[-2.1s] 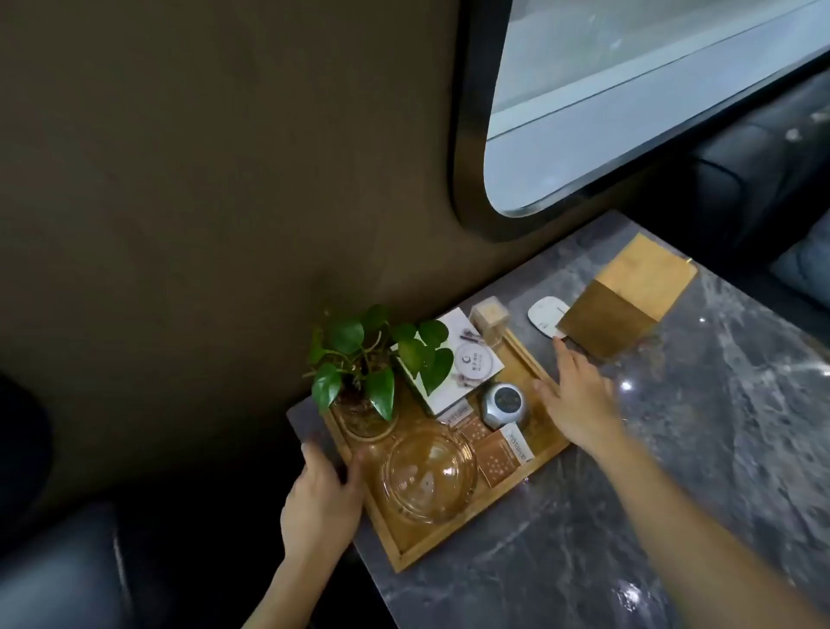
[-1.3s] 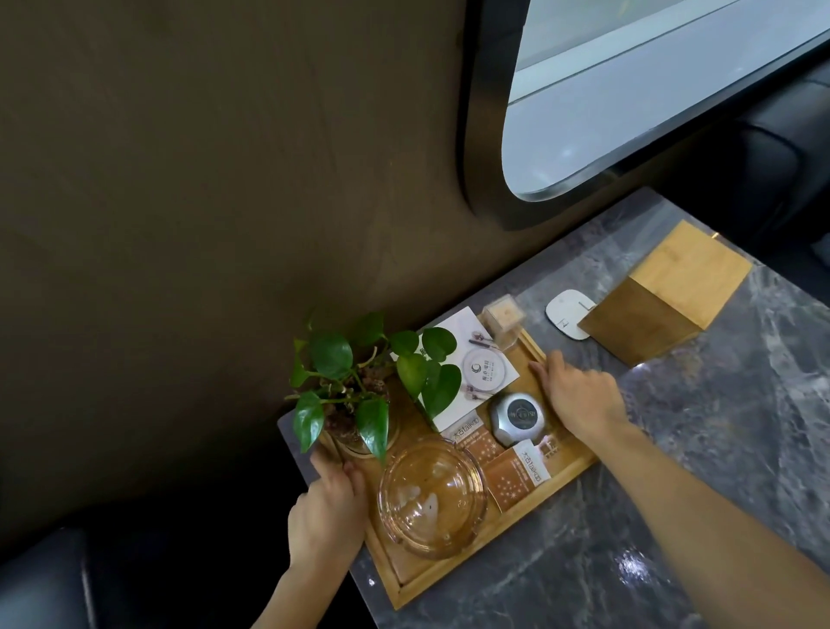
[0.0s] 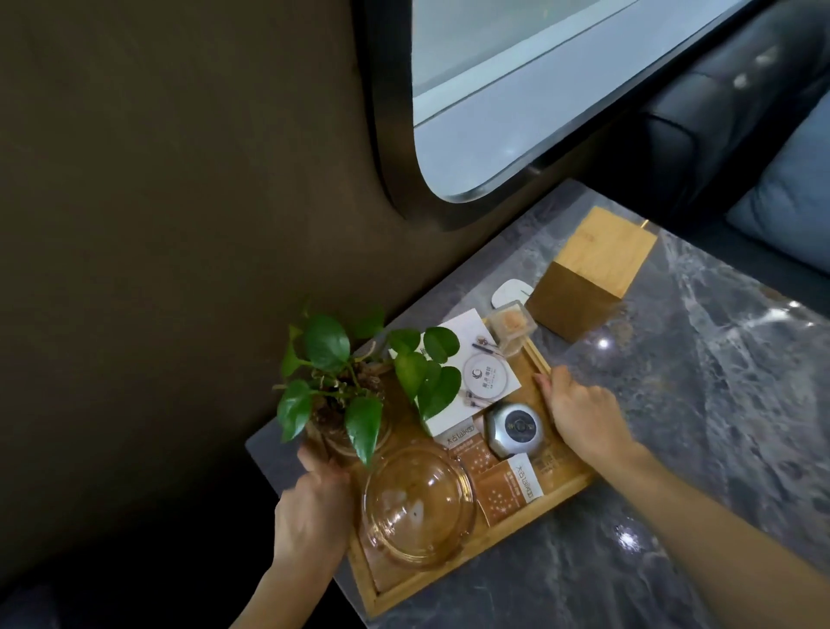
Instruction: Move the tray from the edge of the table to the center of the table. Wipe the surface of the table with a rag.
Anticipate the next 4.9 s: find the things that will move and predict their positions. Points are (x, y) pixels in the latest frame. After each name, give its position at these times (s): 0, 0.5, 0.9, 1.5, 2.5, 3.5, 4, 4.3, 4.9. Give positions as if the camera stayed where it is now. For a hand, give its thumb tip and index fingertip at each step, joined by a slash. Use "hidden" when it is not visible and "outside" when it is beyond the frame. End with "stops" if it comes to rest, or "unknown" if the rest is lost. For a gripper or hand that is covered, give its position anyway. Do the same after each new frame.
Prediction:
wooden tray with plant and tableware: (444, 464) (580, 506) (692, 548) (712, 548) (726, 525) (767, 521) stops
purple rag: hidden outside outside outside outside outside (546, 522) (524, 450) (501, 375)
left hand: (336, 468)/(320, 454) (475, 466)/(472, 432) (637, 452)/(626, 439) (695, 454)/(681, 443) (734, 586)/(701, 539) outside (395, 500)/(362, 454) (337, 439)/(304, 398) (323, 431)/(309, 386)
right hand: (538, 386)/(560, 394) (744, 488)/(770, 512) outside outside outside outside (549, 575)/(558, 507) (497, 503)/(525, 442) (492, 382)/(507, 357)

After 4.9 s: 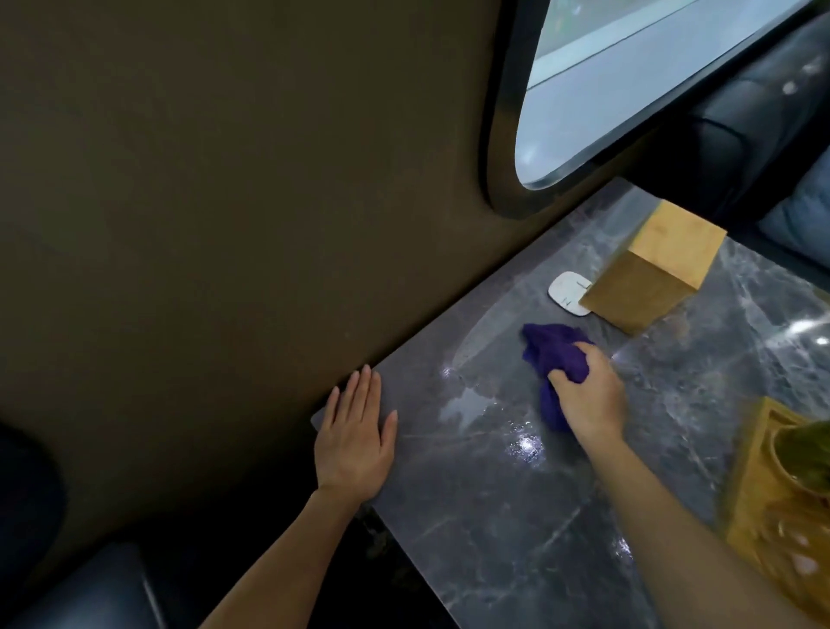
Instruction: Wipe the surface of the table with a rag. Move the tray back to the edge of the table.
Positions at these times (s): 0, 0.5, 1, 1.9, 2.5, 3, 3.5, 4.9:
wooden tray with plant and tableware: (791, 512) (791, 512) (791, 512) (791, 512) (791, 512) (791, 512) (791, 512) (738, 532)
purple rag: (555, 366) (402, 460) (401, 522) (494, 390) (393, 594) (560, 588) outside (679, 608)
left hand: (393, 409)/(372, 365) (352, 407)/(367, 370) (376, 402)/(380, 370) (384, 414)/(377, 376) (385, 413)/(379, 375) (504, 452)/(482, 404) (648, 551)/(603, 471) (766, 474)/(734, 468)
right hand: (557, 369)/(570, 345) (404, 479)/(392, 455) (419, 530)/(396, 499) (487, 404)/(496, 364) (395, 616)/(379, 557) outside/(564, 557) outside/(716, 607) outside

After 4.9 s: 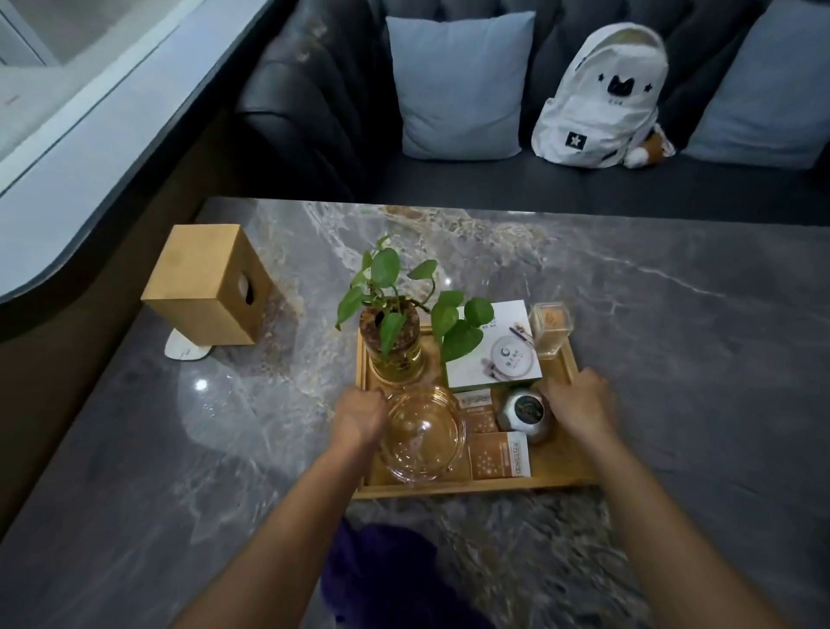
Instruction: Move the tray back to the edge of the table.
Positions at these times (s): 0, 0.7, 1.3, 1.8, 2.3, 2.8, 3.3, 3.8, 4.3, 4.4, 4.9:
wooden tray with plant and tableware: (467, 407) (469, 413) (354, 431) (241, 507) (213, 527) (211, 533) (205, 525) (200, 520) (196, 510) (193, 511) (181, 512)
left hand: (376, 392)/(373, 396) (356, 396)/(362, 404) (183, 485)/(188, 483) outside outside outside outside outside outside outside outside
right hand: (551, 377)/(570, 383) (569, 375)/(567, 393) (405, 361)/(408, 378) (240, 409)/(248, 432) (166, 434)/(182, 449) (144, 429)/(163, 432) (141, 452)/(154, 421) (219, 482)/(177, 423) (205, 469)/(161, 414) (206, 468)/(158, 420) (190, 441)/(185, 395)

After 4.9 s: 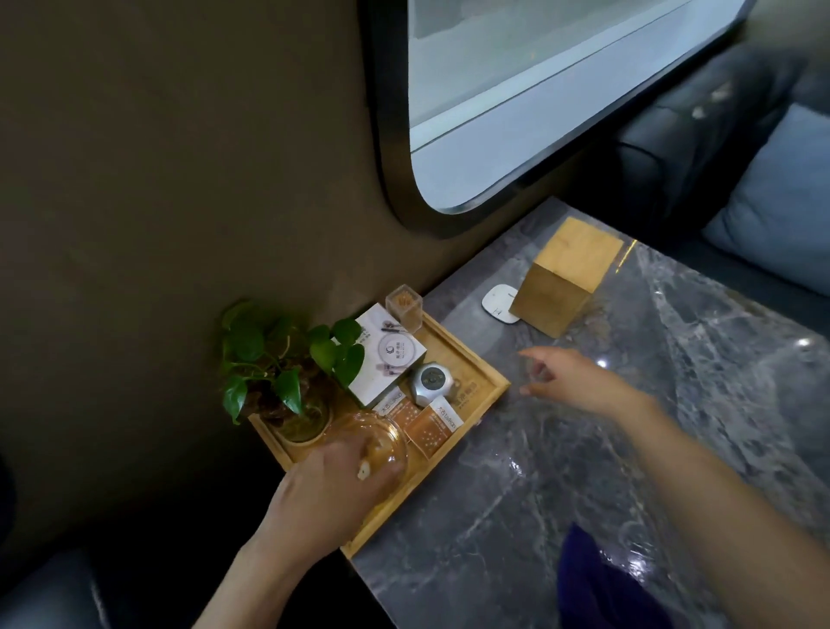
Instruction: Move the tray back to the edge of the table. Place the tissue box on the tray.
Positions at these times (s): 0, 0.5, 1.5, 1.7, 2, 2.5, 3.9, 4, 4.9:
wooden tissue box: (565, 275) (565, 275) (597, 291) (595, 298) (586, 298) (591, 294) (520, 322) (522, 319) (465, 286)
left hand: (407, 448)/(388, 429) (566, 260)/(547, 239) (631, 313)/(615, 266) (620, 358)/(616, 308) (604, 357)/(608, 311) (596, 278)/(587, 272) (509, 283)/(500, 287) (519, 291)/(494, 272) (493, 315)/(479, 274)
right hand: (515, 388)/(514, 349) (607, 274)/(615, 264) (637, 287)/(617, 298) (633, 301)/(610, 310) (631, 313)/(604, 319) (618, 282)/(617, 280) (574, 307)/(592, 296) (574, 305)/(582, 293) (512, 276)/(516, 273)

